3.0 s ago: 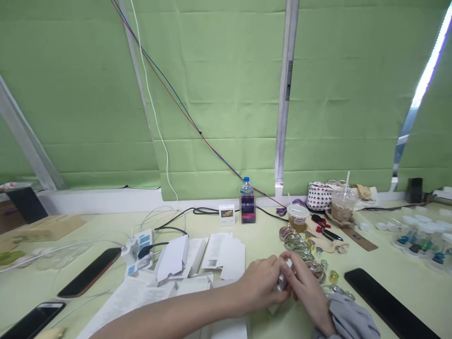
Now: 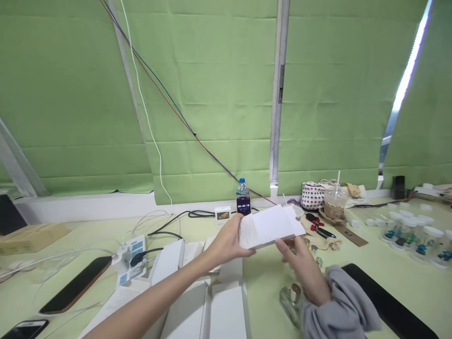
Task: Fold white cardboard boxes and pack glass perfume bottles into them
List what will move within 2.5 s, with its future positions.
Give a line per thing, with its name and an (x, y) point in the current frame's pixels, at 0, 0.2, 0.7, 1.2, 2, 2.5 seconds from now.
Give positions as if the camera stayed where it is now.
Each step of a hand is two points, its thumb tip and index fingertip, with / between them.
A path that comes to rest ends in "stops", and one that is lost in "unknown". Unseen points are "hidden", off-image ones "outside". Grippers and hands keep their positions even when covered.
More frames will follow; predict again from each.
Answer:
white cardboard perfume box: (260, 231) (251, 231) (239, 219) (250, 224) (251, 220) (253, 219)
white cardboard insert: (290, 222) (303, 220) (269, 291) (251, 284) (263, 273) (259, 283)
left hand: (253, 252)/(247, 222) (252, 251)/(244, 222) (230, 205)/(248, 219) (238, 207)/(255, 223) (244, 212)/(263, 225) (248, 212)/(248, 214)
right hand: (280, 239)/(280, 232) (300, 223)/(298, 216) (268, 247)/(257, 257) (256, 243)/(259, 231) (270, 235)/(272, 227) (264, 238)/(267, 247)

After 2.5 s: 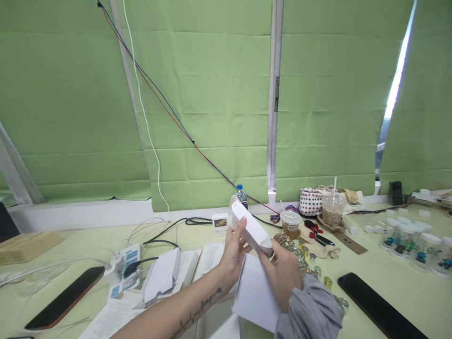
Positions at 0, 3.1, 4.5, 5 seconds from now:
white cardboard perfume box: (250, 227) (207, 269) stops
white cardboard insert: (256, 294) (217, 243) stops
round glass perfume bottle: (290, 322) (290, 322) (257, 279) (272, 285)
small silvery bottle cap: hidden hidden (285, 306) (297, 315)
left hand: (244, 220)/(245, 222) (215, 241)/(218, 239) (268, 280)/(276, 273) (274, 287)/(266, 275)
right hand: (261, 246)/(263, 255) (252, 260)/(246, 260) (290, 308)/(282, 297) unknown

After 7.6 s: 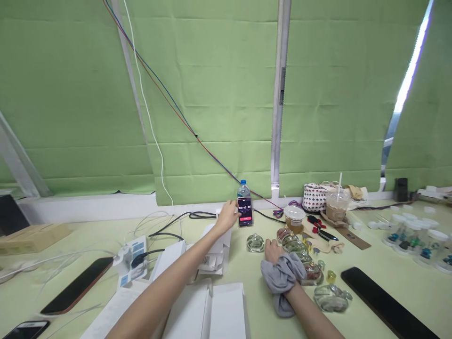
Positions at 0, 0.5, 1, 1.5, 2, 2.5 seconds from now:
white cardboard perfume box: hidden (227, 208) (285, 301) (308, 335) (318, 335) (307, 322)
left hand: (241, 214)/(238, 208) (227, 207)/(225, 203) (275, 275)/(265, 272) outside/(290, 302) (300, 337)/(301, 293) outside/(289, 301)

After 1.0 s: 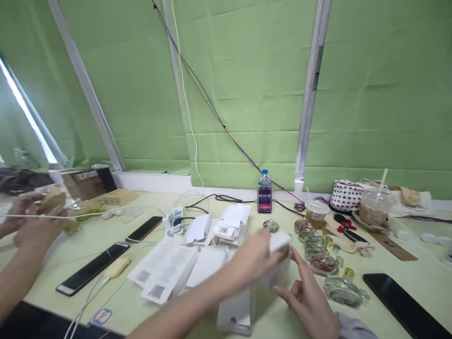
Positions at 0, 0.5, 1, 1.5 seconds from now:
white cardboard perfume box: (278, 258) (298, 291) (306, 292) (299, 284)
left hand: (279, 247)/(271, 244) outside/(292, 274) (297, 302)/(303, 268) (307, 307)/(291, 272)
right hand: (284, 278)/(296, 247) (315, 317)/(301, 254) (306, 296)/(299, 256) (314, 277)/(304, 260)

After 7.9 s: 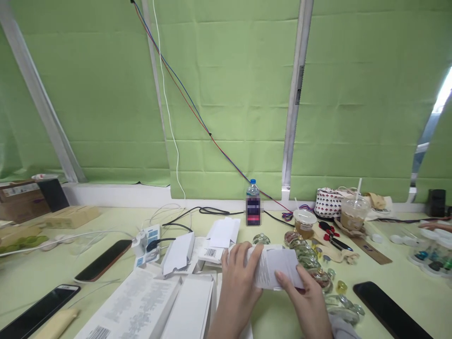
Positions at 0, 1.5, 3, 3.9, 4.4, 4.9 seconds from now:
white cardboard perfume box: (265, 267) (230, 255) (239, 273) (261, 270) (282, 301) (301, 331)
white cardboard insert: (291, 268) (267, 283) (276, 279) (272, 282) (270, 283) (270, 277)
left hand: (249, 278)/(263, 247) (215, 241)/(229, 237) (220, 256)/(246, 255) (258, 263)/(247, 243) (279, 293)/(263, 248) (255, 271)/(259, 245)
right hand: (279, 269)/(280, 270) (268, 285)/(272, 266) (257, 308)/(258, 262) (279, 289)/(273, 283) unknown

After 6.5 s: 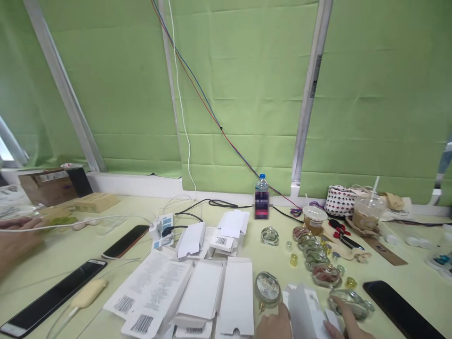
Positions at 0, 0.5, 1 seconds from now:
white cardboard perfume box: (311, 315) (297, 271) (187, 243)
white cardboard insert: (297, 312) (287, 301) (185, 232)
left hand: (298, 327)/(285, 317) (280, 312)/(259, 280) (182, 229)/(177, 228)

